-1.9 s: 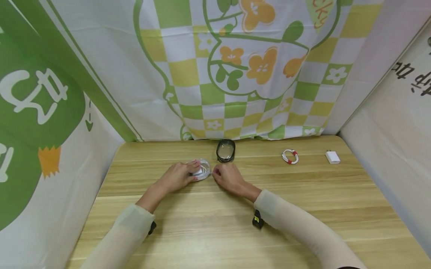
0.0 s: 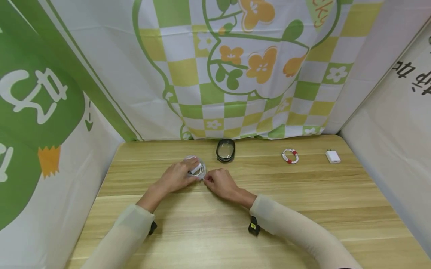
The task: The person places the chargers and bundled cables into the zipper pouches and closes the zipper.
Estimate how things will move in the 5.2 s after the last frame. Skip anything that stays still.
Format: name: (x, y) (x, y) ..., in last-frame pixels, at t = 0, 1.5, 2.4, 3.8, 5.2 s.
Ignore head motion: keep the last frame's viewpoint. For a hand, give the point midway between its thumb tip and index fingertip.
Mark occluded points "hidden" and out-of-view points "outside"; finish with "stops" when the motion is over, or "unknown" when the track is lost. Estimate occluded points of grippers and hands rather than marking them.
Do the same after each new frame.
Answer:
left hand: (194, 169) (192, 169) (199, 153) (225, 147) (224, 147)
right hand: (200, 179) (203, 169) (213, 170) (266, 158) (282, 156)

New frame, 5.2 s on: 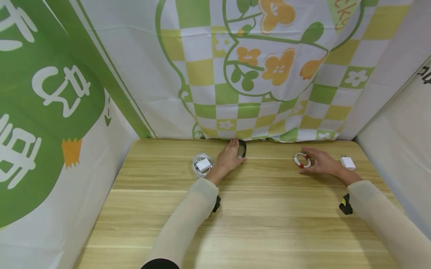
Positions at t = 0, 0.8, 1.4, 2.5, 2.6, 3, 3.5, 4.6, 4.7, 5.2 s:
coiled white cable with red ties: (302, 160) (302, 160) (302, 160) (293, 155) (291, 155) (286, 152) (277, 148) (253, 147) (252, 147) (245, 147)
left hand: (236, 148) (235, 146) (232, 142) (229, 141) (230, 142) (231, 144) (231, 143) (229, 143) stops
right hand: (294, 159) (292, 159) (291, 159) (283, 155) (282, 154) (277, 151) (268, 148) (246, 147) (244, 148) (237, 148)

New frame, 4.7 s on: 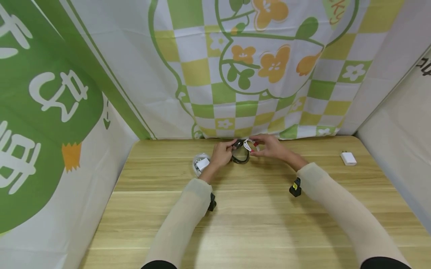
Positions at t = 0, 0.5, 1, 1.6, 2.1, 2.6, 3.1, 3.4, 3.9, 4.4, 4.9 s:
coiled white cable with red ties: (251, 146) (244, 146) (242, 147) (240, 149) stops
right hand: (243, 146) (237, 147) (235, 148) (232, 150) (233, 151) (233, 150) (232, 150) (233, 154) (233, 149) (239, 148) (249, 149)

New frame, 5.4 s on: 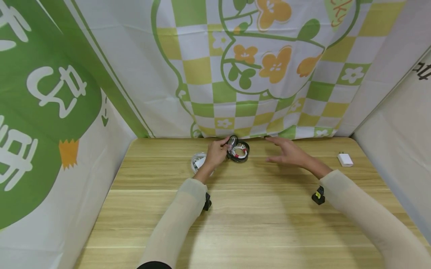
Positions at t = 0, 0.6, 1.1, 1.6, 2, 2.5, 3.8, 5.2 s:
right hand: (260, 149) (275, 150) (288, 151) (300, 154) (310, 156) (319, 157) (330, 160) (330, 159)

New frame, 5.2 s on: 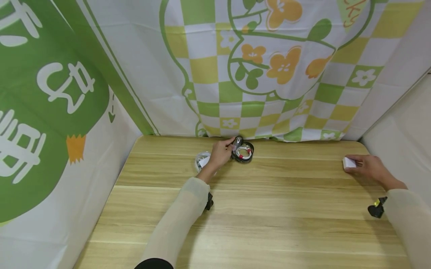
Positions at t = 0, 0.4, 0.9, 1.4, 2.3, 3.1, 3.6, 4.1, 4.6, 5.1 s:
white charger block: (349, 163) (347, 161) (341, 159) (334, 158) (319, 155) (305, 154) (298, 152) (288, 151) (275, 149) (265, 149)
right hand: (336, 162) (334, 160) (329, 159) (322, 158) (307, 156) (294, 154) (287, 152) (277, 150) (265, 149) (255, 148)

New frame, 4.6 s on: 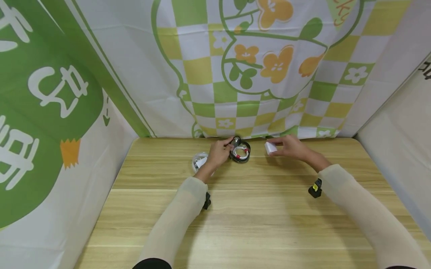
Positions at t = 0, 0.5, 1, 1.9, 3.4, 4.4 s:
white charger block: (271, 148) (261, 148) (256, 148) (245, 148) (241, 151) (241, 153)
right hand: (261, 148) (252, 148) (246, 148) (236, 149) (235, 148) (242, 141)

